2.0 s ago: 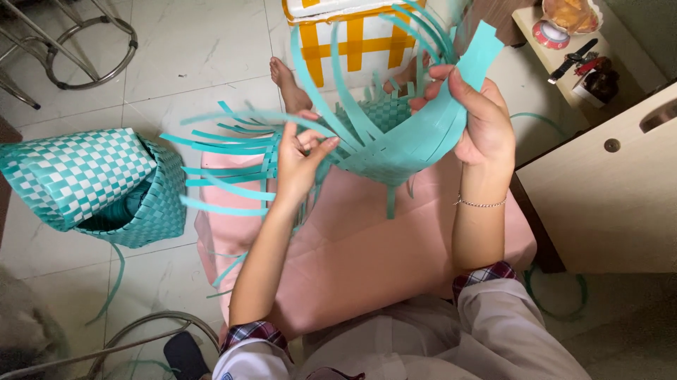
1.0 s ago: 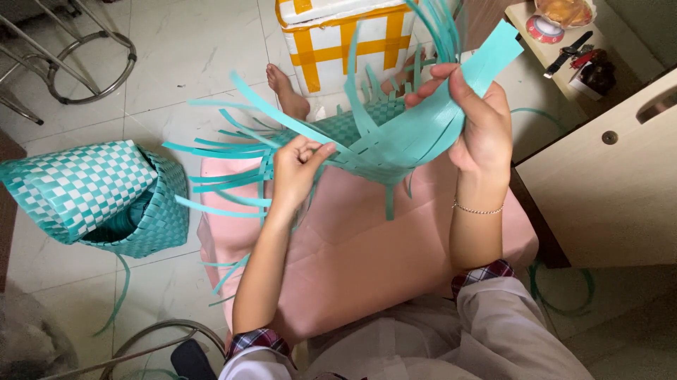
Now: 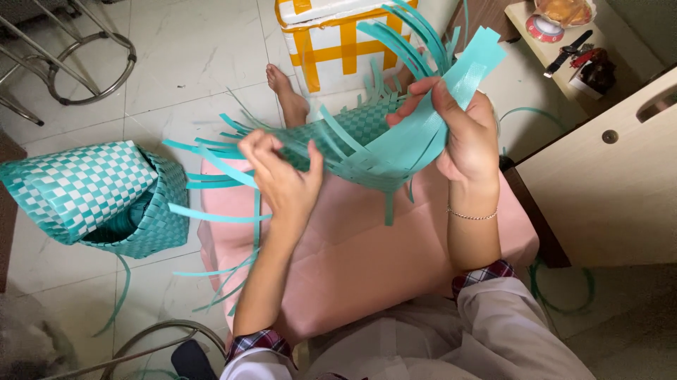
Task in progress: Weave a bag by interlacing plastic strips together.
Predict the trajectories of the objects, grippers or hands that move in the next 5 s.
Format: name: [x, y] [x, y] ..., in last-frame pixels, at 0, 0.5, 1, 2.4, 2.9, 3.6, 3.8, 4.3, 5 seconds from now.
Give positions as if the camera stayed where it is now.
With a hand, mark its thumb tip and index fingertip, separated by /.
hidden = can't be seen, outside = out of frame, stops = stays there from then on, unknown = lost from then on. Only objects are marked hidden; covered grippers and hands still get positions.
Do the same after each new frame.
partly woven teal plastic-strip bag: [365, 146] [364, 146] [349, 146] [344, 150] [341, 152] stops
left hand: [313, 142]/[281, 145] [341, 156]/[346, 156] [357, 191]/[348, 173] [334, 164]/[318, 178] [326, 160]/[320, 141] [310, 183]/[315, 172] [308, 182]/[315, 176] [317, 190]/[317, 178] [317, 192]/[318, 179]
right hand: [438, 86]/[414, 93] [428, 91]/[404, 99] [356, 137]/[342, 137] [373, 189]/[363, 172] [367, 173]/[371, 162] [389, 146]/[386, 135] [369, 139]/[353, 102] [343, 143]/[332, 117] [350, 141]/[342, 111]

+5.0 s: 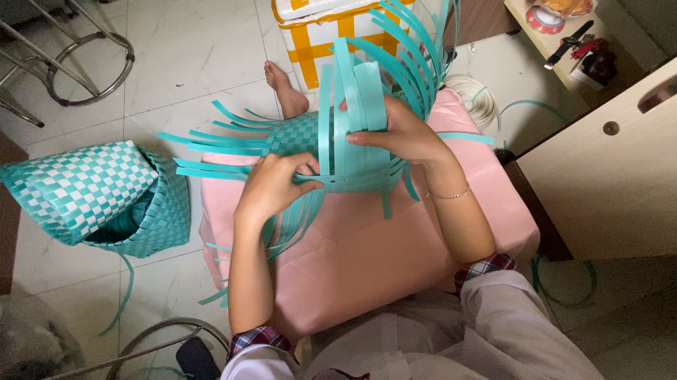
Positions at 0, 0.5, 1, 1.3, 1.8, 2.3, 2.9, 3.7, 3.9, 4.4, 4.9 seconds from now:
partly woven teal plastic-strip bag: [341, 151] [341, 150] [343, 148] [345, 146] [347, 146] [347, 143] [364, 133] [385, 139] [390, 139] [383, 141] [339, 235]
left hand: [317, 188]/[317, 176] [337, 171]/[330, 155] [352, 176]/[343, 140] [350, 179]/[346, 141] [349, 172]/[345, 142] [335, 154]/[324, 160] [395, 222]/[394, 219] [339, 168]/[347, 122] [356, 144]/[352, 121] [364, 145]/[355, 145] [297, 256]/[294, 252]
right hand: [349, 136]/[341, 106] [409, 176]/[384, 144] [415, 165]/[400, 154] [408, 164]/[401, 159] [383, 179]/[359, 147] [342, 187]/[318, 139] [446, 84]/[449, 66] [508, 67]/[512, 52] [498, 75]/[496, 64] [490, 96]/[498, 82] [475, 197]/[484, 180]

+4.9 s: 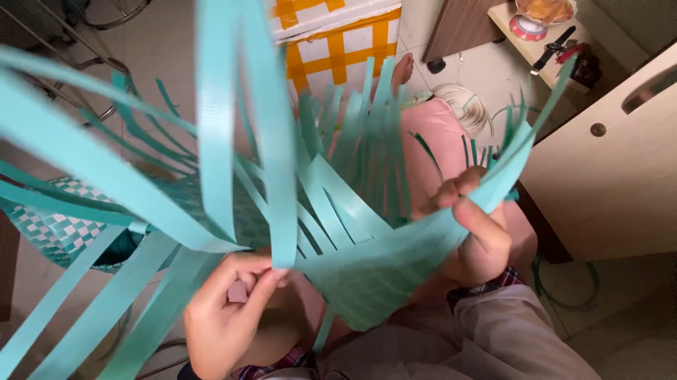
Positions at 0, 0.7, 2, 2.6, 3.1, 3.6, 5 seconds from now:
partly woven teal plastic-strip bag: [328, 248] [320, 197] [322, 204] [340, 193] [345, 187] [347, 185] [347, 180]
left hand: [287, 271]/[284, 267] [266, 171]/[242, 143] [267, 168]/[273, 174] [302, 184]/[307, 182] [307, 168]/[311, 154] [309, 166]/[313, 152] [308, 160]/[308, 154]
right hand: [459, 206]/[467, 189] [418, 158]/[424, 141] [438, 206]/[441, 209] [472, 184]/[472, 186] [494, 173]/[495, 174] [489, 164]/[491, 165] [469, 166]/[472, 168]

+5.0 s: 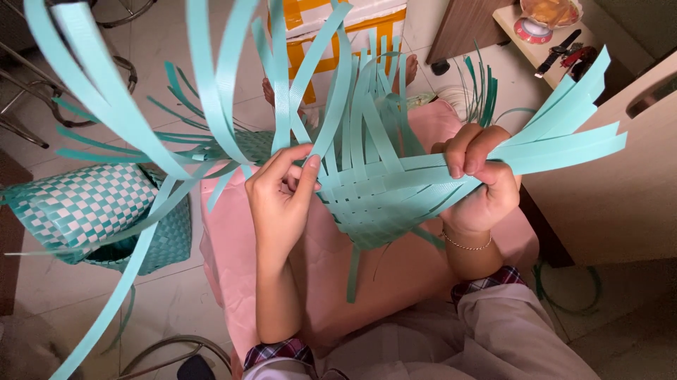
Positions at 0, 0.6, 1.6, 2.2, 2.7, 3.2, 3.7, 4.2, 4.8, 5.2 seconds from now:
partly woven teal plastic-strip bag: [354, 179] [365, 156] [349, 158] [353, 162] [353, 163] [354, 163] [358, 167] [360, 155] [361, 150] [363, 147]
left hand: [315, 159]/[315, 152] [327, 146]/[323, 134] [305, 143]/[273, 105] [317, 143]/[281, 98] [319, 137]/[285, 101] [316, 135]/[256, 103] [323, 144]/[323, 132] [299, 152]/[309, 147] [316, 131]/[282, 104] [318, 131]/[312, 128]
right hand: [476, 166]/[480, 169] [460, 90]/[462, 93] [375, 104]/[370, 108] [381, 107]/[360, 124] [382, 100]/[363, 122] [384, 93]/[367, 120] [386, 116]/[370, 146] [429, 76]/[420, 99] [427, 68]/[428, 82] [427, 72]/[423, 76]

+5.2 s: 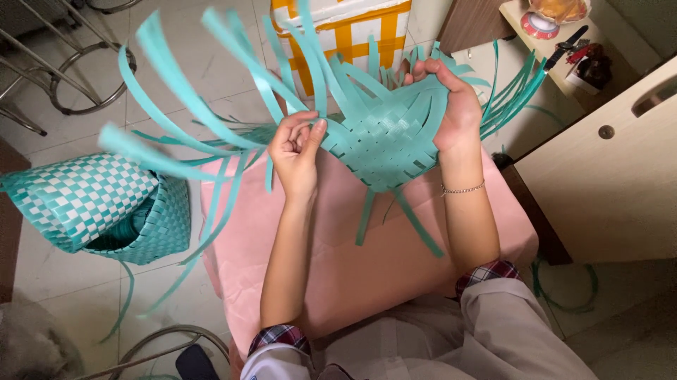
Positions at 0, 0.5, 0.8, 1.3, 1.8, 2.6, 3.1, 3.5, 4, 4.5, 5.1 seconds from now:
partly woven teal plastic-strip bag: [368, 139] [368, 143] [362, 146] [364, 145] [363, 149] [366, 151] [363, 151] [363, 151] [365, 153] [362, 161] [366, 160]
left hand: [323, 122]/[317, 119] [321, 122]/[290, 116] [325, 122]/[309, 113] [323, 121]/[328, 114] [331, 123]/[323, 113] [322, 126]/[315, 124] [317, 129]/[319, 116] [325, 123]/[317, 122] [331, 125]/[320, 127] [348, 136]/[335, 129] [338, 132]/[328, 121]
right hand: [435, 64]/[431, 67] [434, 62]/[428, 77] [425, 67]/[415, 82] [425, 66]/[416, 79] [412, 78]/[407, 91] [407, 90]/[388, 112] [420, 78]/[402, 100] [417, 79]/[399, 101] [409, 92]/[373, 109] [398, 142]/[342, 145] [406, 127]/[357, 145]

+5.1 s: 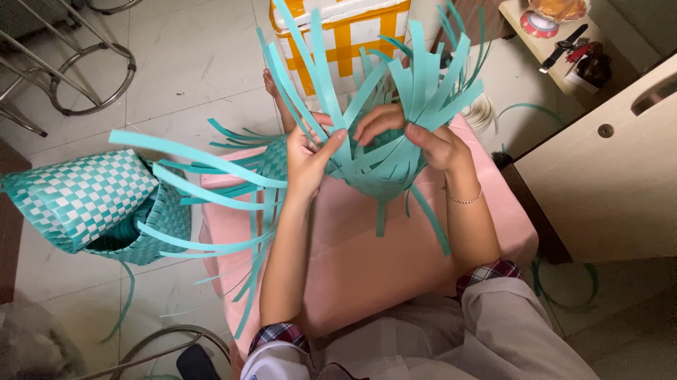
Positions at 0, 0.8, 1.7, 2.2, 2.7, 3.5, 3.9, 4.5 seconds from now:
partly woven teal plastic-strip bag: [365, 160] [361, 162] [362, 161] [363, 157] [361, 155] [358, 147] [353, 146] [354, 142]
left hand: [338, 132]/[327, 121] [332, 134]/[321, 119] [331, 135]/[331, 122] [307, 123]/[319, 112] [316, 124]/[312, 117] [285, 113]/[285, 108] [303, 162]/[305, 156] [293, 131]/[296, 133]
right hand: [405, 127]/[357, 145] [401, 125]/[358, 139] [406, 109]/[358, 81] [419, 114]/[379, 133] [407, 94]/[370, 116] [493, 66]/[451, 55] [507, 62]/[497, 57] [447, 76]/[445, 87]

